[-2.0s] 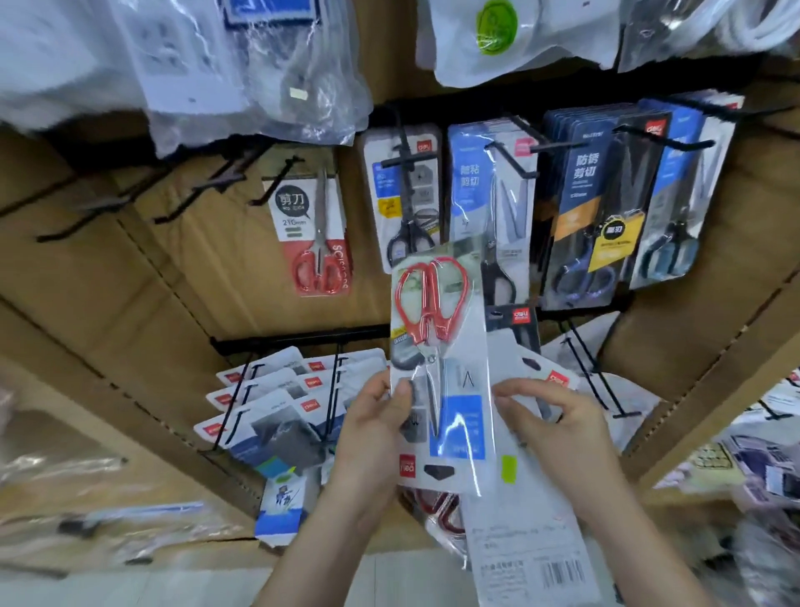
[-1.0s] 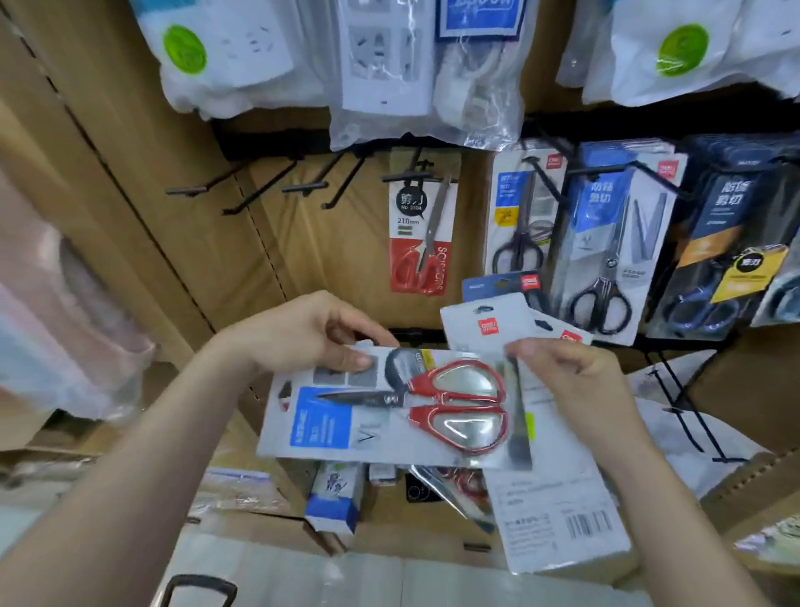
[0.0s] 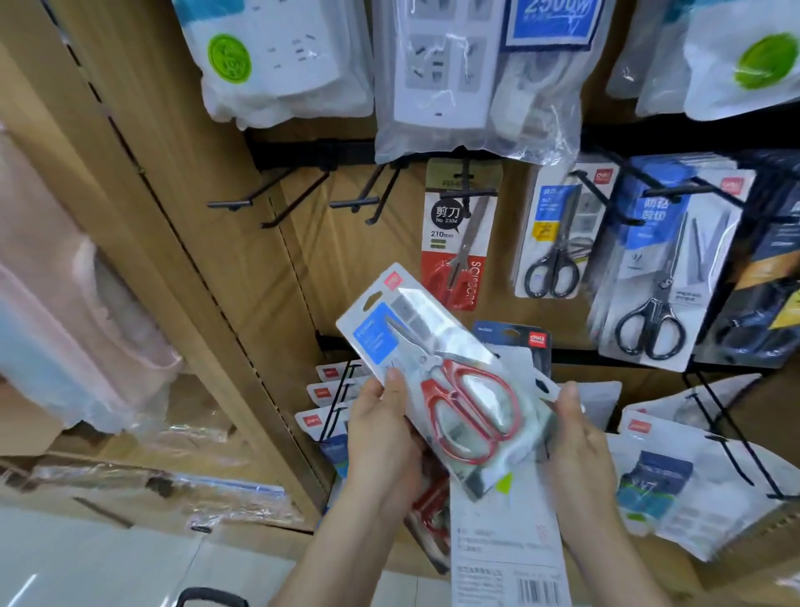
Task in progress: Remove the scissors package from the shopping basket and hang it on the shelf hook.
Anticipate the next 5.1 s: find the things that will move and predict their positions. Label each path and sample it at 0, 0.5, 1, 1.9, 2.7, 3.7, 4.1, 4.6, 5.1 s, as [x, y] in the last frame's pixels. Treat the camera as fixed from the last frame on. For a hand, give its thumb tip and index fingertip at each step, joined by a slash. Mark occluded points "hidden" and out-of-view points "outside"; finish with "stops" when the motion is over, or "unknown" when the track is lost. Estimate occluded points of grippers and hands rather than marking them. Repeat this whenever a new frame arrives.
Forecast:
red-handled scissors package: [444, 379] [380, 349] [376, 324] [398, 245] [404, 241] stops
black scissors in blue and white package: [506, 501] [528, 461] [505, 444] [500, 406] [460, 389] [499, 387] [414, 378] [445, 393] [412, 399]
scissors in dark navy and yellow package: [515, 340] [542, 311] [513, 294] [520, 272] [509, 277] [542, 294] [529, 291] [522, 269] [592, 372]
red-handled scissors package: [435, 507] [452, 480] [428, 465] [430, 423] [520, 339] [496, 440] [505, 390] [507, 358] [471, 364]
left hand: [396, 369]/[417, 363] [345, 330]/[360, 335] [351, 304]/[344, 266] [365, 254]/[364, 237] [431, 344]/[434, 338] [455, 375]/[459, 341] [417, 381]/[396, 377] [450, 427]/[445, 387] [416, 398]/[383, 312]
right hand: [569, 386]/[520, 414] [530, 395]/[536, 372] [507, 377]/[532, 328] [506, 353]/[547, 306] [510, 334]/[533, 293] [532, 348]/[528, 344] [512, 350]/[520, 319] [532, 326]/[535, 294] [606, 348]/[648, 299]

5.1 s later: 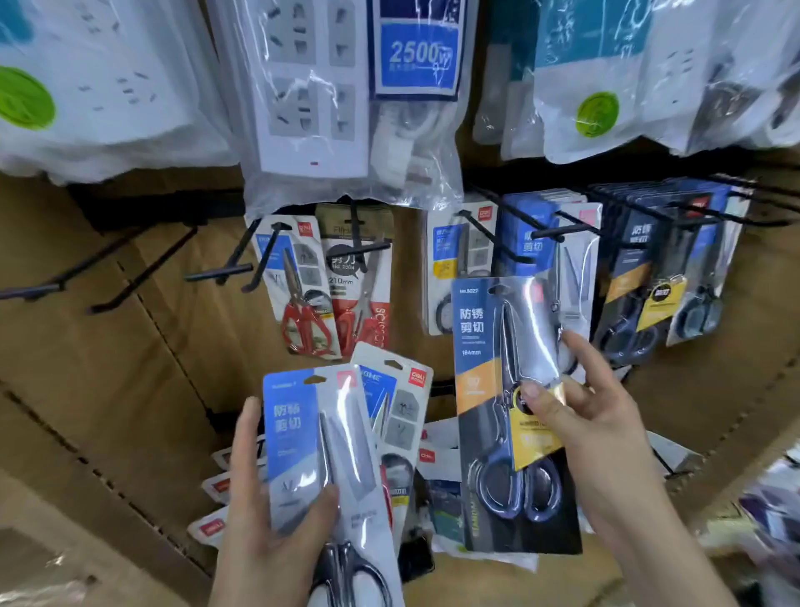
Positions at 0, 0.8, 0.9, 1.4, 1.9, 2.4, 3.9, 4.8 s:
black scissors in blue and white package: [331, 494] [661, 605] [707, 570] outside outside outside outside outside
scissors in dark navy and yellow package: [515, 413] [655, 456] [684, 439] [761, 393] [774, 417] [790, 331] [715, 248] [715, 248]
red-handled scissors package: [394, 432] [738, 381] [785, 372] outside outside outside outside outside
left hand: [337, 487]/[280, 394] [622, 407]/[644, 417] [643, 391]/[657, 395] [700, 372]/[686, 364] [742, 388]/[763, 384] [784, 315]/[796, 315] [725, 287]/[720, 290] outside
right hand: [523, 385]/[549, 329] [754, 472]/[732, 433] outside/[765, 436] outside outside outside outside outside

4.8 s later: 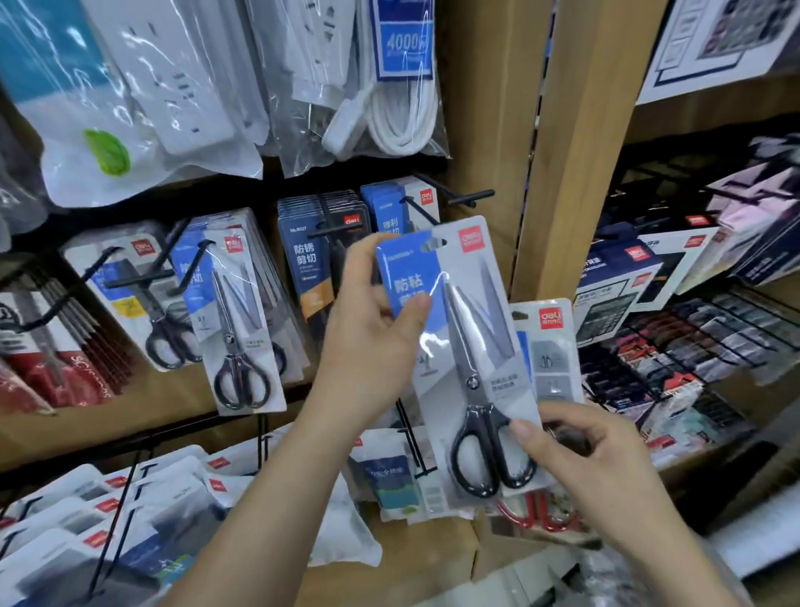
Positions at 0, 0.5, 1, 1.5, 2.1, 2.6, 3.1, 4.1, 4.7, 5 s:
black scissors in blue and white package: [460, 363] [474, 362] [262, 387] [215, 425] [230, 405] [248, 392] [240, 326] [242, 347] stops
red-handled scissors package: [548, 400] [560, 408] [371, 424] [272, 445] [288, 426] [288, 377] [307, 356] [240, 420] [66, 569] outside
left hand: [423, 291]/[412, 241] [437, 274]/[428, 237] [204, 308]/[148, 254] [169, 300]/[151, 287] [170, 281]/[159, 279] [212, 361]/[152, 289] [212, 306]/[203, 305] [212, 361]/[216, 342] outside outside
right hand: [515, 427]/[501, 426] [525, 393]/[513, 433] [352, 457]/[359, 441] [260, 446]/[266, 464] [272, 426]/[271, 442] [288, 397]/[274, 403] [333, 385]/[357, 284] [310, 393]/[282, 379] [240, 544]/[252, 565] [120, 581]/[141, 605]

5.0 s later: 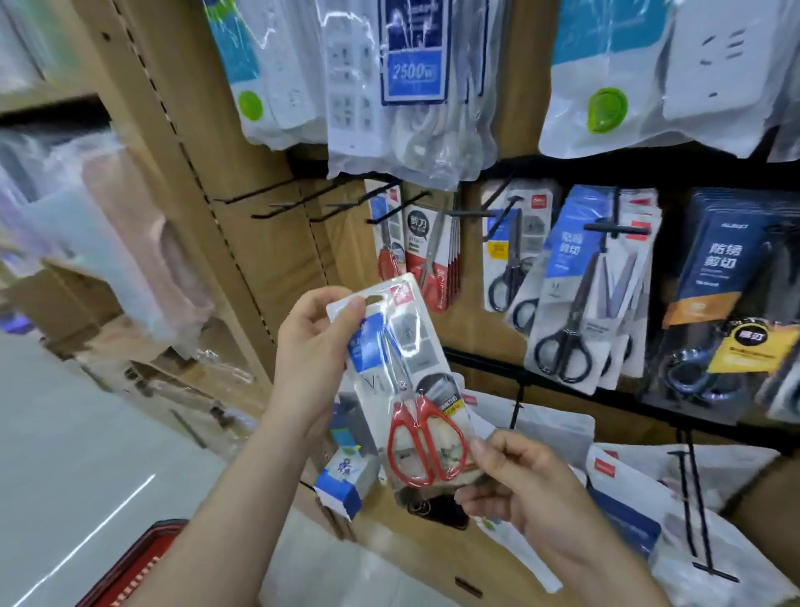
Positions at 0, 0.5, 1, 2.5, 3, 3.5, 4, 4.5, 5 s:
red-handled scissors package: [406, 388] [245, 284] [235, 265] [313, 226] [308, 219] [308, 219] hidden hidden hidden
left hand: [359, 298]/[357, 301] [252, 222]/[248, 217] [246, 208]/[244, 206] [321, 230]/[329, 228] [282, 300]/[288, 291] [143, 484]/[161, 463] outside outside outside
right hand: [469, 446]/[475, 473] [311, 351]/[307, 352] [287, 324]/[284, 339] [329, 284]/[336, 265] [345, 325]/[335, 313] [257, 384]/[240, 381] [114, 533]/[88, 531] [124, 592]/[117, 593] outside/[219, 590]

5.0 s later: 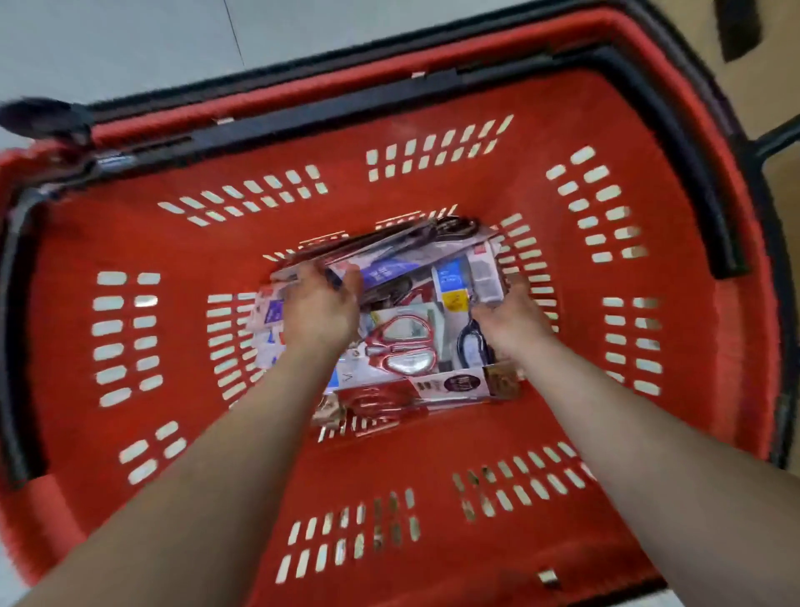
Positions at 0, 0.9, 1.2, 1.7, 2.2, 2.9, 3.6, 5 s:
black scissors package with yellow label: [469, 307] [458, 376] [451, 424] [470, 428] [469, 430] hidden hidden hidden
dark scissors in blue and white package: [381, 257] [358, 278] [429, 324] [468, 326] [465, 331] [655, 288] hidden hidden
red-handled scissors package: hidden hidden hidden [388, 247] [366, 263] [509, 457] hidden hidden
left hand: [354, 269]/[329, 276] [333, 321]/[320, 311] [427, 371]/[392, 321] [374, 277]/[355, 235] [340, 300]/[340, 260] [546, 448]/[467, 344] unknown
right hand: [467, 302]/[503, 280] [471, 351]/[518, 263] [430, 300]/[465, 288] [458, 338]/[474, 293] [454, 338]/[471, 295] [527, 437]/[552, 366] unknown

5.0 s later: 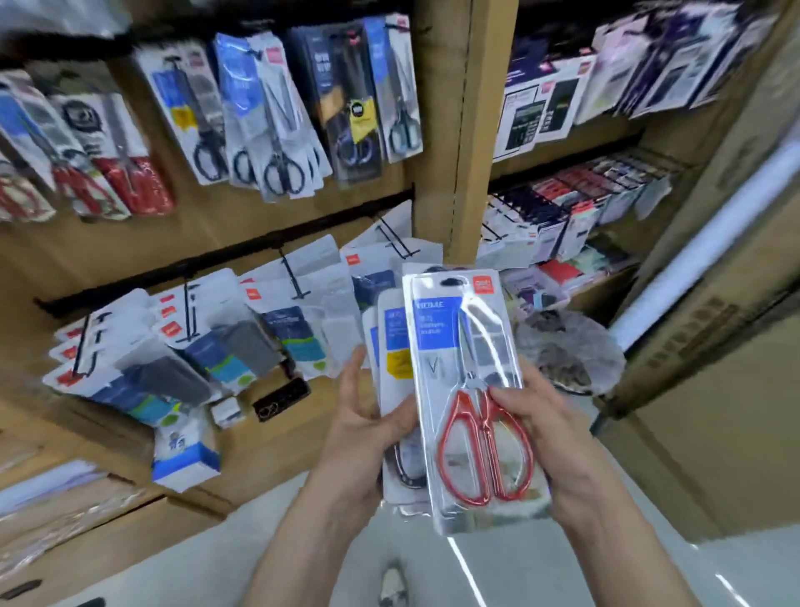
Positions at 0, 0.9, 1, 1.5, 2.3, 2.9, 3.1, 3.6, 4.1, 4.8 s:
black scissors package with yellow label: [400, 394] [400, 134] [408, 118] [454, 93] [394, 93] [313, 94] [279, 114] [224, 113] [206, 103] [229, 5]
black scissors package with yellow label: [371, 338] [359, 149] [363, 138] [469, 134] [430, 137] [403, 141] [377, 151] [341, 150] [334, 159] [318, 158]
dark scissors in blue and white package: [425, 268] [439, 108] [439, 95] [440, 59] [419, 62] [386, 56] [354, 66] [308, 62] [302, 72] [302, 65]
red-handled scissors package: [475, 398] [451, 151] [451, 136] [467, 104] [452, 109] [424, 104] [396, 114] [356, 109] [349, 119] [344, 125]
left hand: [427, 403]/[367, 337] [398, 177]/[371, 156] [412, 163]/[376, 150] [428, 158]/[401, 137] [359, 143]/[327, 122] [277, 151]/[258, 92] [237, 159]/[214, 103] [180, 116]/[154, 81] [177, 126]/[158, 78] [301, 161]/[286, 152]
right hand: [475, 405]/[463, 357] [442, 184]/[431, 167] [445, 159]/[438, 152] [469, 134]/[457, 106] [442, 157]/[443, 106] [420, 158]/[417, 103] [395, 166]/[393, 104] [356, 166]/[355, 96] [353, 175]/[351, 103] [345, 139]/[331, 126]

